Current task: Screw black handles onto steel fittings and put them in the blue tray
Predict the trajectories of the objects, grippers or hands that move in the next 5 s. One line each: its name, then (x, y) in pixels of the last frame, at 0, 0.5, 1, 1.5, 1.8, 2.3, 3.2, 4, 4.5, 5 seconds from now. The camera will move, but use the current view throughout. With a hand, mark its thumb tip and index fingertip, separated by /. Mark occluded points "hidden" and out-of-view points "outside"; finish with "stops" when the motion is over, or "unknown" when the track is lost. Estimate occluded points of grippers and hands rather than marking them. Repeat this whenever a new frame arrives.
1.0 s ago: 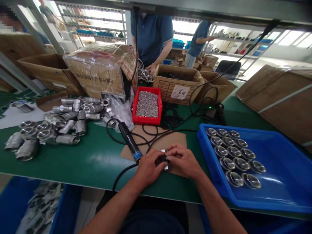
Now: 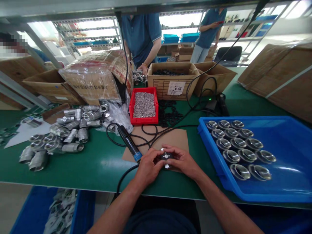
black and blue electric screwdriver: (129, 143) (131, 143) (144, 135) (156, 136) (159, 137) (159, 134) (164, 129) (166, 135) (162, 137) (135, 133)
left hand: (165, 160)/(167, 154) (136, 139)/(121, 131) (154, 140)/(151, 128) (151, 150)/(165, 134) (157, 154)/(168, 138) (154, 147)/(169, 133) (159, 141)/(170, 131) (155, 153)/(172, 137) (150, 157)/(167, 138) (126, 137)/(139, 129)
right hand: (167, 162)/(164, 151) (166, 161)/(164, 152) (166, 162)/(165, 153) (166, 162)/(165, 151) (166, 161)/(165, 152) (166, 162)/(166, 152) (166, 161)/(166, 153) (165, 161)/(165, 153) (163, 161)/(163, 153) (161, 170)/(161, 152)

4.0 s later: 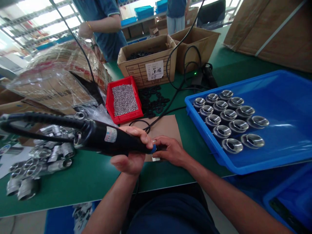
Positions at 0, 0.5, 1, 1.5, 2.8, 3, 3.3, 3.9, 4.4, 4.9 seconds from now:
steel fitting with black handle: (156, 152) (155, 152) (151, 153) (176, 167) hidden hidden hidden (272, 136) stops
black and blue electric screwdriver: (116, 141) (114, 143) (86, 146) hidden (110, 149) stops
steel fitting: hidden hidden hidden hidden hidden hidden (86, 135) (128, 149) (161, 140) (159, 142)
left hand: (104, 169)/(139, 134) (101, 174)/(136, 137) (76, 154)/(106, 134) unknown
right hand: (152, 156)/(150, 147) (150, 157)/(148, 149) (149, 166)/(146, 148) (180, 173)/(172, 154) unknown

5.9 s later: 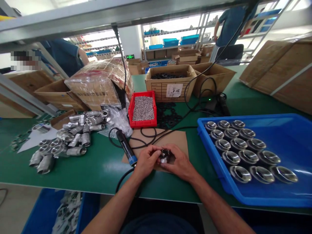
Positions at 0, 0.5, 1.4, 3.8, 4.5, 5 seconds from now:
left hand: (160, 151)/(161, 151) (161, 154)/(163, 155) (164, 162)/(164, 153) unknown
right hand: (163, 165)/(163, 149) (164, 170)/(163, 148) (164, 171)/(163, 141) (143, 112)/(143, 115) (141, 109)/(142, 114) (150, 117)/(149, 117)

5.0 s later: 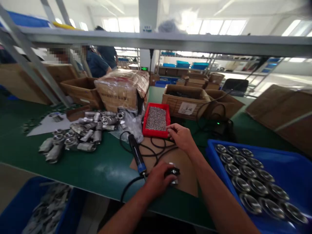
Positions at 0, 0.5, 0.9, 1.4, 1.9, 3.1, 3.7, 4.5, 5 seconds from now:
right hand: (169, 130)/(166, 129) (179, 171)/(177, 172) (176, 170)/(178, 170) (156, 127)/(155, 124) (155, 119)/(155, 121) (172, 167)/(175, 168) (153, 125)/(154, 123) (164, 127)/(162, 126) (173, 172)/(173, 172)

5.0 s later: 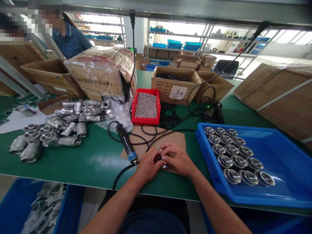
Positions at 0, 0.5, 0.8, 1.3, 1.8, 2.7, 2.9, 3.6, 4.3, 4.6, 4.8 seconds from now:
black and blue electric screwdriver: (126, 143) (126, 143) (126, 143) (127, 144) (139, 129) (157, 138) (157, 135) (160, 132) (160, 134) (158, 131) (161, 134)
steel fitting: (163, 161) (164, 160) (165, 159) (164, 158) (166, 159) (168, 159) stops
black handle: (161, 157) (163, 156) (165, 156) (164, 156) (166, 157) (169, 156) (169, 155) (168, 156) (171, 155) stops
left hand: (164, 161)/(165, 155) (164, 161)/(164, 154) (163, 160)/(166, 153) (134, 139)/(123, 129) (155, 136)/(149, 126) (166, 148)/(174, 138) (166, 150)/(172, 138) (165, 142)/(173, 132) (178, 145)/(178, 134) (169, 140)/(175, 130) (173, 143)/(177, 133)

